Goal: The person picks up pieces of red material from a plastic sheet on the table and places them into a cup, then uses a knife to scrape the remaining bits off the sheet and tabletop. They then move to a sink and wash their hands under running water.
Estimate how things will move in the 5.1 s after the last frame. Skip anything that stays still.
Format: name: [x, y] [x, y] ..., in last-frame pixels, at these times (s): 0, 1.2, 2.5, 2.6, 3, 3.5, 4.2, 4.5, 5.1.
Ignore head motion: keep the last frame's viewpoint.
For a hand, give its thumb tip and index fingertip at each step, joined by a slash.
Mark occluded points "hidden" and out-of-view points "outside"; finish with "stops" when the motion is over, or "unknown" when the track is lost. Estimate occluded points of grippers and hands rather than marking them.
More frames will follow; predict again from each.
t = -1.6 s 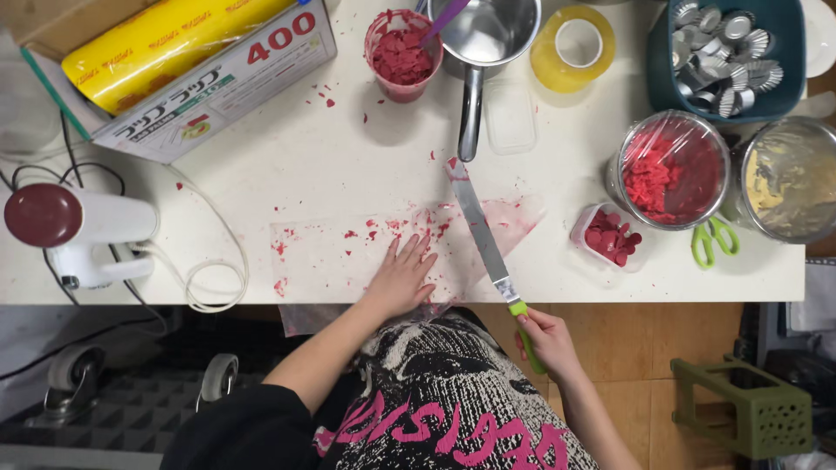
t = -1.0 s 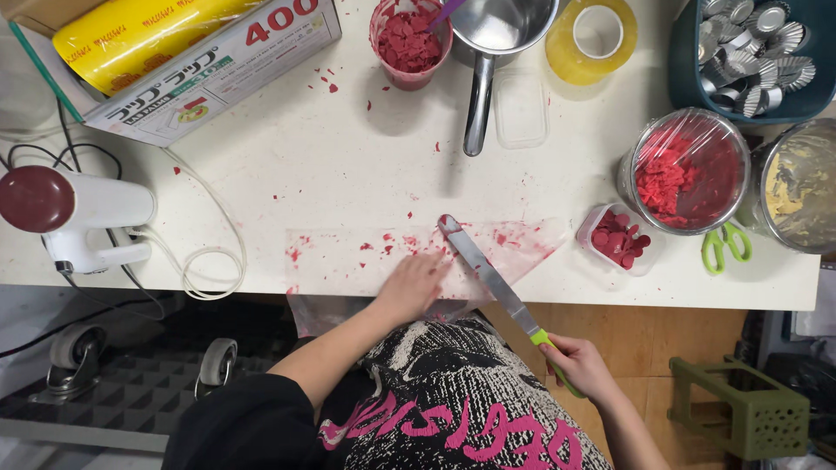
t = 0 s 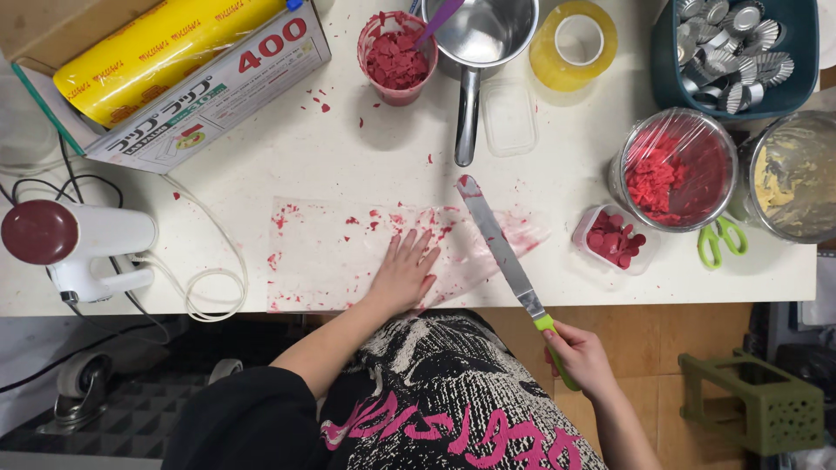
offset spatula with green handle: [517, 281] [460, 178] [465, 248] [465, 249] [441, 239] [436, 229] [383, 224] [404, 234] [431, 234]
left hand: [434, 273]/[435, 244] [399, 54]/[405, 40] [353, 131]/[352, 122] [354, 132]/[353, 125] [343, 129]/[335, 108] [355, 121]/[352, 100] [339, 111]/[344, 87] [312, 112]/[327, 91] [337, 107]/[328, 92]
right hand: [547, 332]/[537, 326] [465, 237]/[456, 232] [471, 305]/[466, 298] [469, 306]/[463, 298] [444, 285]/[452, 276] [432, 272]/[442, 259] [391, 270]/[387, 268] [422, 284]/[410, 282] [447, 285]/[437, 286]

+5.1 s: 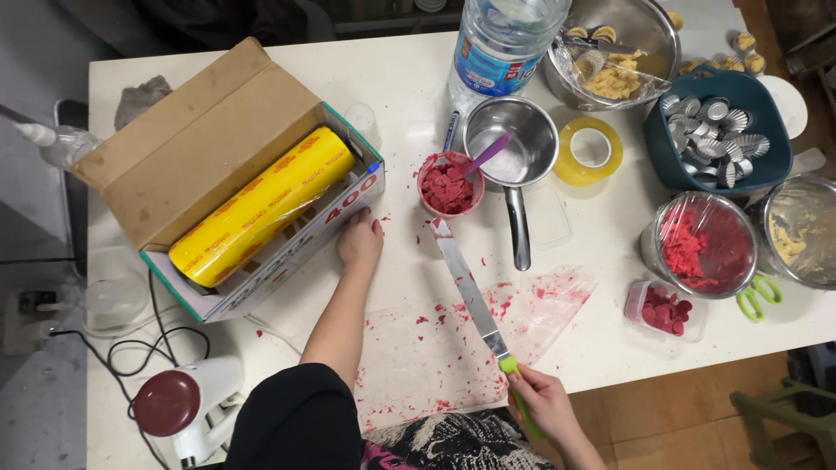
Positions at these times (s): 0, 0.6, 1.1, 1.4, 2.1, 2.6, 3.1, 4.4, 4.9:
offset spatula with green handle: [485, 325] [471, 334] [479, 346] [476, 344] [506, 343] [543, 335] [586, 347] [587, 361] [571, 370]
clear plastic sheet with red smears: [464, 350] [464, 350] [464, 350] [464, 350] [464, 350] [464, 350] [464, 350] [473, 327] [504, 329]
left hand: [378, 221]/[368, 209] [379, 227]/[374, 223] [382, 232]/[376, 230] [383, 232]/[374, 228] [433, 165]/[444, 151] [426, 212]/[427, 210] [502, 353]/[480, 320] [552, 333]/[548, 315] [582, 279]/[564, 274]
right hand: [512, 376]/[500, 377] [496, 385]/[484, 378] [497, 401]/[486, 391] [493, 400]/[482, 390] [521, 399]/[508, 385] [559, 386]/[546, 374] [610, 404]/[598, 390] [590, 419]/[593, 407] [566, 422]/[575, 413]

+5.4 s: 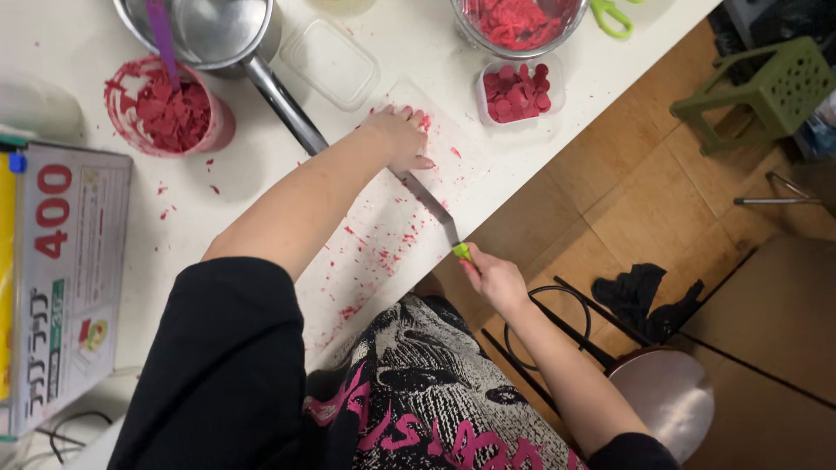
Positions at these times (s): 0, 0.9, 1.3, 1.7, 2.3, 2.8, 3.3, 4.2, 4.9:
offset spatula with green handle: [441, 217] [435, 240] [432, 245] [403, 254] [435, 243] [438, 243] [413, 256] [401, 265] [384, 287]
clear plastic sheet with red smears: [372, 219] [346, 226] stops
left hand: [429, 165]/[420, 146] [441, 154]/[423, 133] [444, 149]/[426, 126] [433, 146]/[421, 129] [400, 142]/[400, 117] [349, 281]/[309, 246] [346, 273]/[312, 246] [429, 208]/[421, 174] [431, 200]/[423, 169]
right hand: [464, 263]/[463, 249] [461, 289]/[461, 276] [459, 294]/[462, 282] [439, 301]/[446, 291] [466, 306]/[468, 289] [468, 289]/[467, 273] [447, 302]/[446, 285] [436, 323]/[437, 307] [424, 339]/[426, 320]

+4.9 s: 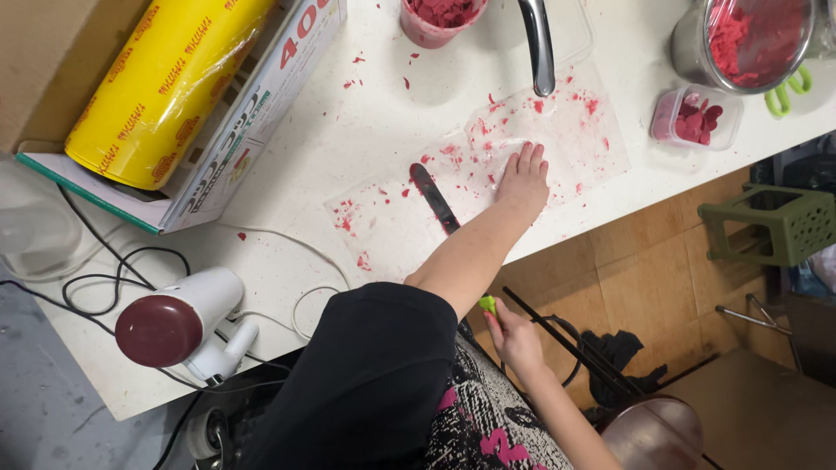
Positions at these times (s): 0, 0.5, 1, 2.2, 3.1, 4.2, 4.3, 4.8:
offset spatula with green handle: [464, 252] [439, 262] [410, 263] [534, 204] [561, 270] [481, 246] [473, 237] [451, 243]
left hand: [541, 190]/[543, 159] [529, 193]/[542, 158] [541, 212]/[551, 153] [456, 118]/[443, 81] outside [391, 202]/[382, 177] [392, 219]/[380, 192] [376, 198]/[364, 174]
right hand: [489, 314]/[494, 297] [469, 325]/[471, 309] [450, 314]/[442, 305] [584, 256]/[564, 242] [587, 330]/[571, 315] [495, 299]/[495, 287] [488, 292]/[489, 279] [482, 293]/[477, 279]

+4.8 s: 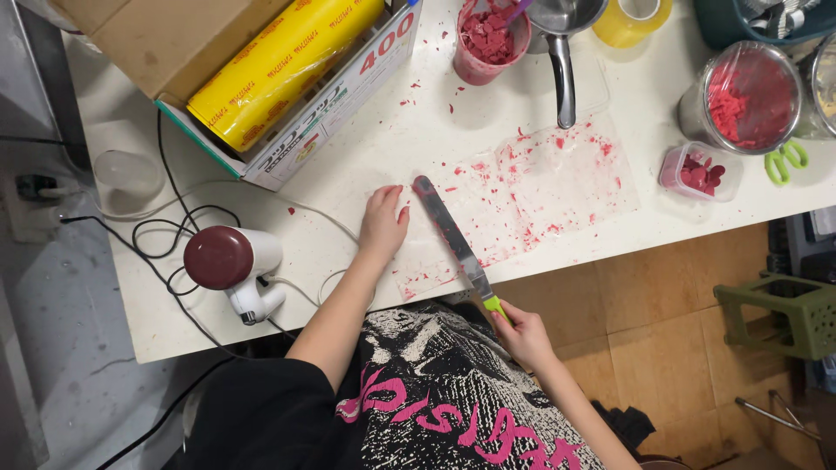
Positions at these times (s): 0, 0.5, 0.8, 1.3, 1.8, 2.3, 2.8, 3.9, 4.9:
offset spatula with green handle: [469, 264] [506, 272] [529, 276] [549, 281] [533, 315] [529, 318] [582, 296] [545, 327] [501, 329]
pinch of red flakes: hidden [412, 191] [411, 193] [425, 145] [474, 33] hidden hidden hidden hidden
left hand: [408, 211]/[401, 188] [413, 204]/[412, 184] [414, 197]/[412, 194] [434, 150]/[431, 147] [460, 37]/[480, 25] [474, 158]/[479, 146] [548, 172]/[557, 168] [546, 211]/[561, 160] [552, 199]/[568, 154]
right hand: [493, 314]/[489, 301] [521, 326]/[515, 315] [538, 330]/[533, 320] [547, 331]/[542, 322] [525, 363]/[520, 353] [526, 372]/[525, 361] [576, 343]/[585, 336] [584, 377]/[584, 360] [532, 391]/[534, 376]

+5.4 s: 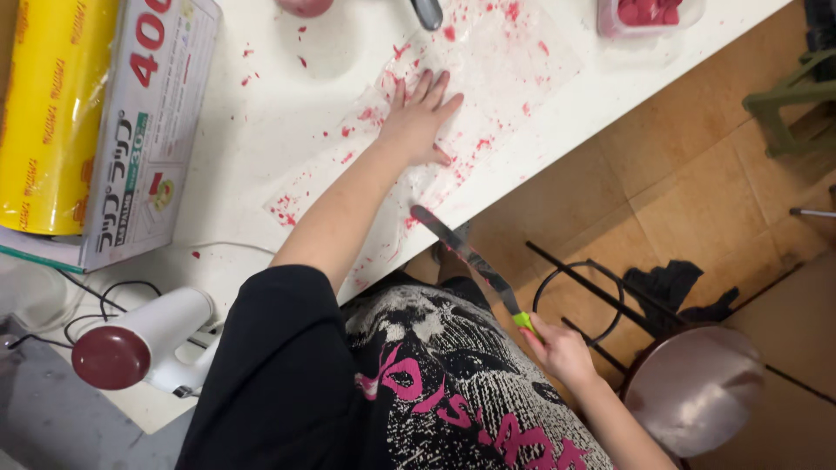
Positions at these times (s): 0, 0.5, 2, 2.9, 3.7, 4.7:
offset spatula with green handle: [495, 283] [472, 302] [410, 120] [398, 151] [410, 135] [421, 53]
left hand: [442, 168]/[460, 95] [444, 166]/[463, 92] [281, 69]/[258, 49] [272, 60]/[263, 32] [286, 55]/[243, 14] outside
right hand: [524, 332]/[526, 316] [512, 355]/[513, 336] [438, 174]/[445, 161] [423, 206]/[424, 189] [466, 189]/[448, 194] [485, 104]/[467, 102]

